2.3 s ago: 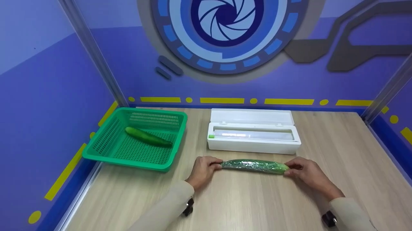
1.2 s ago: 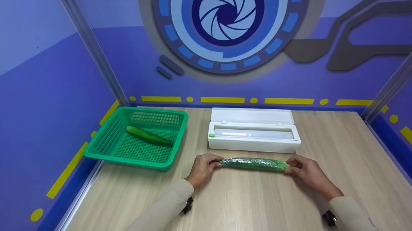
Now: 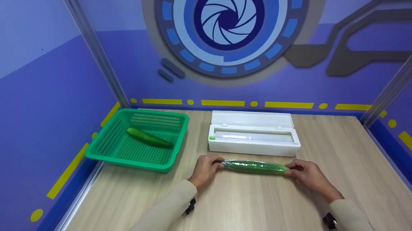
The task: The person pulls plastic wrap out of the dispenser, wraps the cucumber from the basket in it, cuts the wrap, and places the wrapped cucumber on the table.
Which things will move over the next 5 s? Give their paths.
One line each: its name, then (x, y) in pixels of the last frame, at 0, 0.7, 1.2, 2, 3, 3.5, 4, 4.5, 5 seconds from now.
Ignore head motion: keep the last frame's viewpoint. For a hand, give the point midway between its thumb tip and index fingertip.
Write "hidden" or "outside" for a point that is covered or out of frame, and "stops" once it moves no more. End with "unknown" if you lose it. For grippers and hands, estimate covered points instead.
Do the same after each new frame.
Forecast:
plastic-wrapped green cucumber: (256, 167) (255, 166) (255, 167) (257, 167) (279, 168) (285, 168) (295, 169) (305, 169) (313, 168)
left hand: (227, 165) (226, 165) (226, 165) (229, 167) (249, 169) (255, 169) (263, 169) (274, 169) (280, 169)
right hand: (286, 172) (286, 171) (286, 171) (288, 168) (309, 169) (316, 169) (326, 170) (338, 169) (348, 167)

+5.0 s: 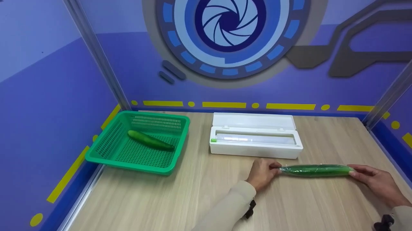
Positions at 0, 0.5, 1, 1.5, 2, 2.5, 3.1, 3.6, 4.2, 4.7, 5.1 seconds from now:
plastic-wrapped green cucumber: (316, 171) (324, 170) (333, 170) stops
left hand: (283, 171) (291, 172) (299, 170) (299, 169) (299, 167) (295, 165) (272, 149) (242, 140) (224, 142) (224, 140) (225, 136)
right hand: (352, 169) (362, 169) (370, 170) (371, 168) (374, 169) (372, 158) (330, 148) (307, 148) (291, 146) (287, 143) (290, 141)

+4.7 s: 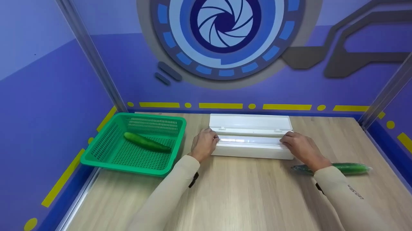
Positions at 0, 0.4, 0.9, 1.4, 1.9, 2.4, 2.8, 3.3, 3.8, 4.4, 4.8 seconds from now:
clear plastic wrap sheet: (250, 141) (251, 138) (253, 137) (252, 138) (253, 135) (255, 128) (256, 124) (258, 118) (259, 120) (257, 149) (255, 166)
left hand: (220, 141) (222, 137) (223, 134) (223, 136) (221, 129) (221, 117) (220, 108) (221, 98) (223, 101) (221, 147) (223, 183)
right hand: (284, 144) (287, 142) (286, 139) (286, 138) (291, 131) (297, 120) (305, 111) (314, 102) (318, 108) (313, 162) (302, 189)

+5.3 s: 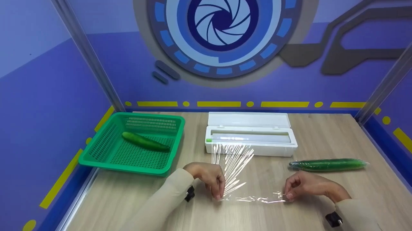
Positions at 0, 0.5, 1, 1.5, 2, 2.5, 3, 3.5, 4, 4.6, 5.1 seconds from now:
left hand: (222, 199) (221, 203) (223, 203) (224, 198) (225, 203) (225, 204) (224, 204) (218, 205) (205, 172) (165, 138) (154, 143)
right hand: (289, 197) (294, 204) (290, 204) (289, 207) (287, 202) (288, 195) stops

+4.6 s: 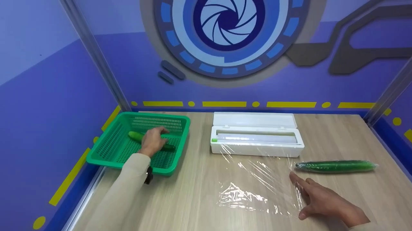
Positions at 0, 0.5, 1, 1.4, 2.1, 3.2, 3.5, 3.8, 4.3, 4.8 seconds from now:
green cucumber: (151, 141) (151, 141) (150, 143) (150, 144) (148, 140) (180, 135) (199, 143) (213, 152) (229, 167) (244, 179)
left hand: (171, 137) (159, 143) (157, 145) (157, 146) (158, 142) (196, 137) (215, 147) (229, 157) (243, 172) (259, 184)

